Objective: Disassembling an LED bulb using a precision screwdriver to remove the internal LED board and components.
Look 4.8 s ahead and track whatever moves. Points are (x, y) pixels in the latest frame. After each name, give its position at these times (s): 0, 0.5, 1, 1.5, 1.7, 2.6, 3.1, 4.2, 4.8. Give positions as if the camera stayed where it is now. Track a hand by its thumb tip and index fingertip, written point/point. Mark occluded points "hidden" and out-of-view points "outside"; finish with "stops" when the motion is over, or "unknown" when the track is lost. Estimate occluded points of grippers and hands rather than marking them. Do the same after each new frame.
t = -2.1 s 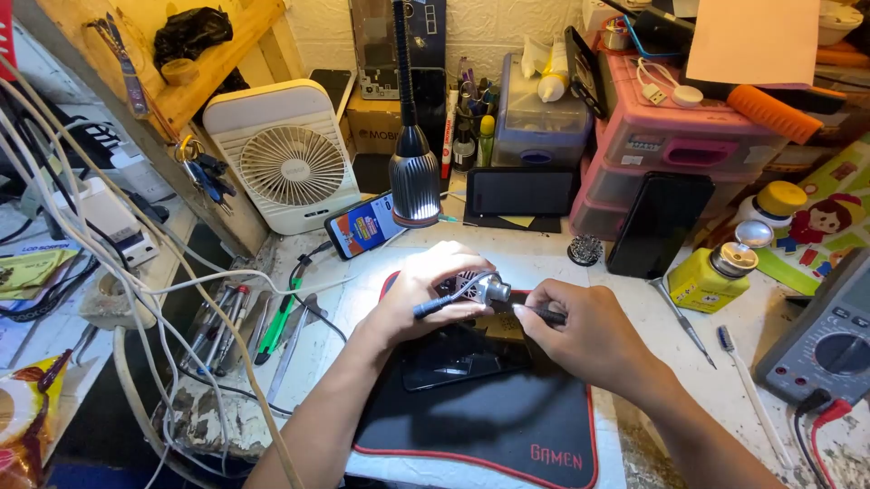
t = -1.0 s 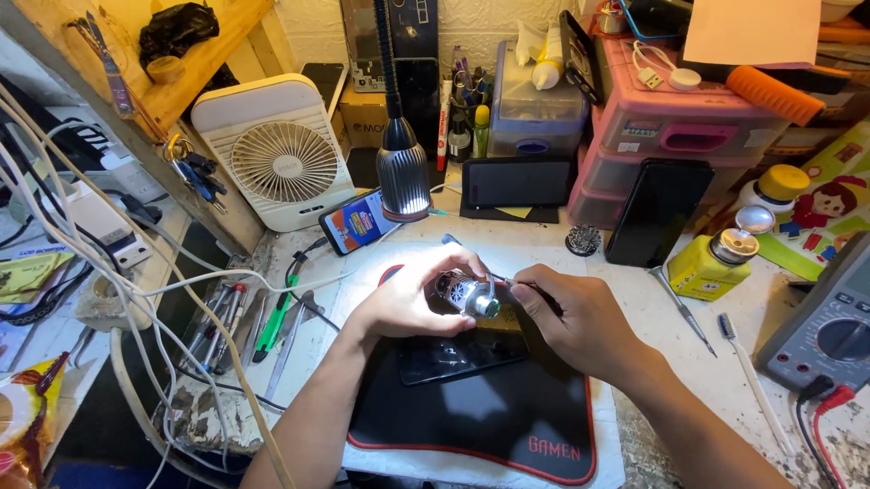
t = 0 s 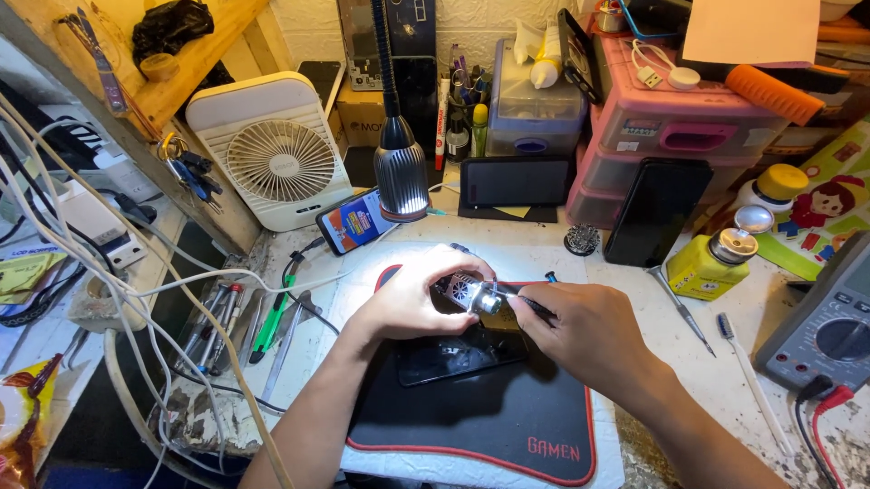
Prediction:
black and silver precision screwdriver: (530, 304) (534, 300) (536, 295) (543, 290) (543, 287) (545, 290) (539, 298) (540, 305) (531, 302)
right hand: (518, 298)/(523, 310) (520, 299)/(509, 323) (522, 284)/(533, 323) (525, 288)/(524, 307) (528, 286)/(519, 295) (526, 278)/(532, 318) (525, 293)/(529, 303) (528, 293)/(525, 323) (521, 289)/(515, 324)

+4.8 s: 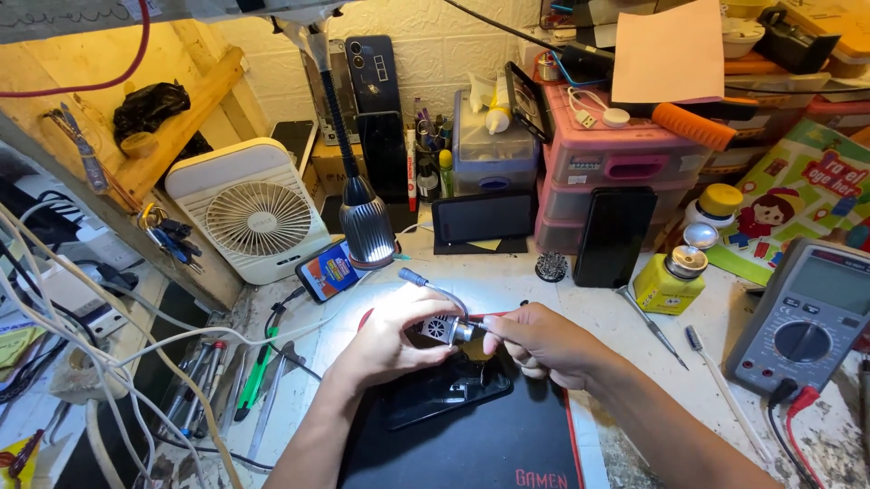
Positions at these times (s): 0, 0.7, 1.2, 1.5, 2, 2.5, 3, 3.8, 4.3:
silver LED bulb with short cable: (444, 329) (443, 331) (437, 328) (429, 328) (432, 332) (433, 334) (426, 328) (431, 331) (435, 331)
black and silver precision screwdriver: (498, 331) (496, 327) (492, 334) (479, 329) (488, 338) (488, 332) (489, 333) (495, 328) (499, 329)
left hand: (454, 352)/(462, 313) (455, 353)/(461, 313) (448, 351)/(454, 309) (443, 352)/(448, 307) (445, 354)/(454, 312) (442, 357)/(450, 315) (439, 350)/(446, 307) (444, 355)/(452, 311) (447, 355)/(453, 312)
right hand: (488, 320)/(485, 355) (486, 326)/(484, 356) (484, 316)/(486, 364) (471, 337)/(485, 342) (481, 327)/(481, 359) (480, 318)/(485, 356) (468, 331)/(473, 346) (478, 321)/(481, 346) (480, 320)/(490, 339)

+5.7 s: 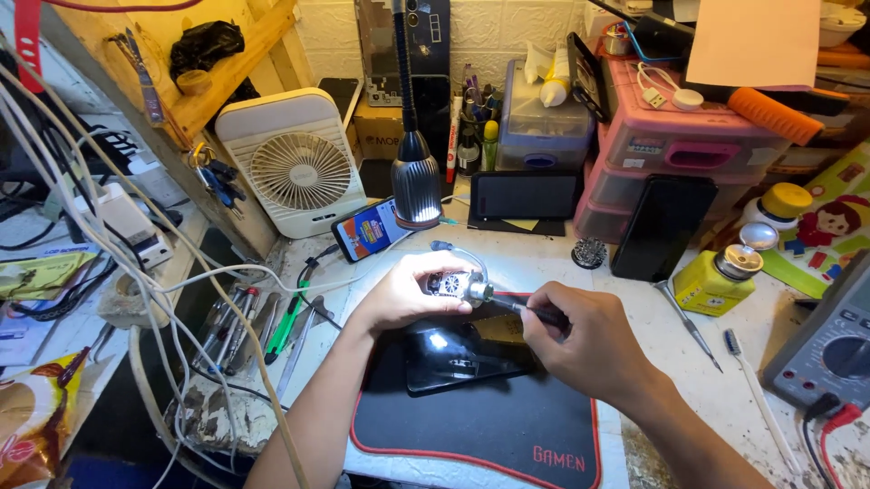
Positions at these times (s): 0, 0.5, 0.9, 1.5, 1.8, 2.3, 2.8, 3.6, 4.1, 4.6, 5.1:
silver LED bulb with short cable: (458, 285) (462, 290) (464, 292) (464, 290) (467, 291) (471, 291) (472, 290) (466, 279) (461, 273) (485, 321) (491, 330)
black and silver precision screwdriver: (534, 311) (527, 325) (527, 325) (529, 318) (535, 312) (529, 316) (529, 314) (547, 307) (616, 318) (626, 333) (626, 333)
left hand: (466, 310)/(471, 271) (468, 313)/(479, 277) (471, 315)/(481, 276) (474, 313)/(483, 272) (482, 312)/(487, 274) (482, 312)/(487, 275) (484, 310)/(488, 273) (476, 305)/(478, 263) (471, 291)/(473, 259) (472, 329)/(499, 309) (484, 339)/(504, 327)
right hand: (525, 311)/(525, 319) (511, 324)/(511, 328) (510, 325)/(509, 324) (511, 329)/(513, 323) (509, 314)/(515, 336) (508, 323)/(517, 327) (508, 324)/(518, 324) (529, 312)/(535, 312) (607, 322)/(621, 327) (491, 383)/(476, 293) (496, 364)/(482, 310)

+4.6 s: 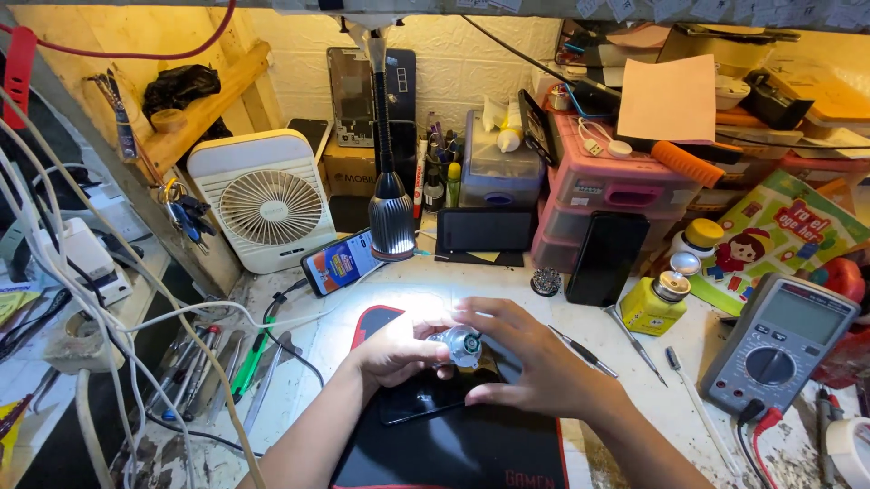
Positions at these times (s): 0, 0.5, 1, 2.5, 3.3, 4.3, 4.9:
left hand: (448, 353)/(472, 334) (460, 362)/(477, 350) (466, 358)/(480, 351) (447, 371)/(458, 353) (453, 315)/(475, 319) (468, 329)/(489, 338) (470, 332)/(488, 344)
right hand: (468, 404)/(452, 317) (472, 386)/(458, 333) (478, 382)/(461, 337) (457, 384)/(449, 342) (465, 336)/(466, 293) (493, 355)/(468, 306) (498, 349)/(475, 312)

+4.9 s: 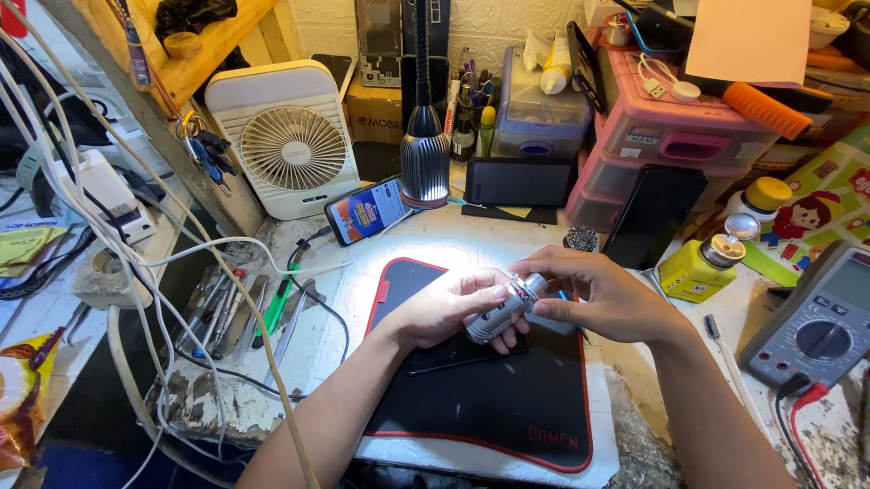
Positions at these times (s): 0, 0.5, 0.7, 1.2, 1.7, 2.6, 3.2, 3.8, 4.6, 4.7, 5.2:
silver LED bulb with short cable: (506, 307) (495, 303) (481, 308) (471, 304) (473, 303) (470, 313) (469, 316) (475, 299) (477, 303) (480, 293) (487, 277)
left hand: (505, 292)/(524, 305) (497, 296)/(517, 285) (474, 307)/(495, 298) (451, 287)/(496, 303) (463, 300)/(503, 296) (452, 326)/(492, 300) (453, 334)/(486, 304) (473, 321)/(491, 286) (479, 324)/(498, 288) (480, 313)/(497, 284) (486, 294)/(495, 257)
right hand: (535, 311)/(511, 271) (502, 325)/(496, 272) (493, 343)/(485, 279) (507, 312)/(509, 286) (504, 315)/(502, 286) (496, 326)/(493, 303) (493, 337)/(487, 301) (509, 305)/(498, 286) (502, 316)/(493, 287) (508, 301)/(502, 278) (525, 277)/(514, 261)

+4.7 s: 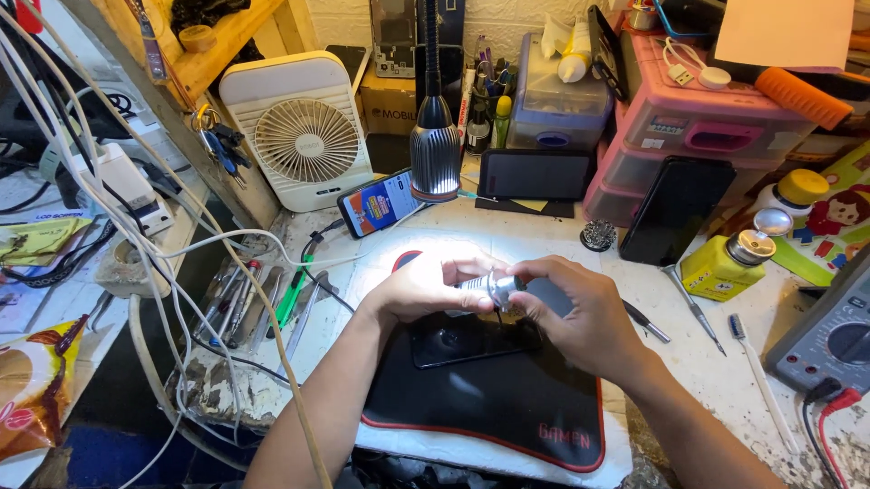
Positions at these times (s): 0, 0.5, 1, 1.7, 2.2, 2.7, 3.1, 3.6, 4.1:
silver LED bulb with short cable: (489, 288) (498, 272) (502, 274) (504, 271) (501, 269) (488, 277) (485, 275) (482, 277) (476, 273)
left hand: (489, 309)/(508, 279) (495, 289)/(506, 251) (494, 284)/(510, 260) (505, 301)/(514, 255) (504, 299)/(515, 247) (505, 307)/(517, 258) (504, 303)/(513, 256) (498, 303)/(506, 256) (492, 300)/(497, 248)
right hand: (517, 296)/(512, 273) (537, 272)/(526, 255) (538, 265)/(521, 252) (538, 259)/(517, 248) (536, 261)/(521, 242) (512, 278)/(507, 257) (511, 286)/(506, 256) (502, 282)/(499, 265) (498, 280)/(494, 267)

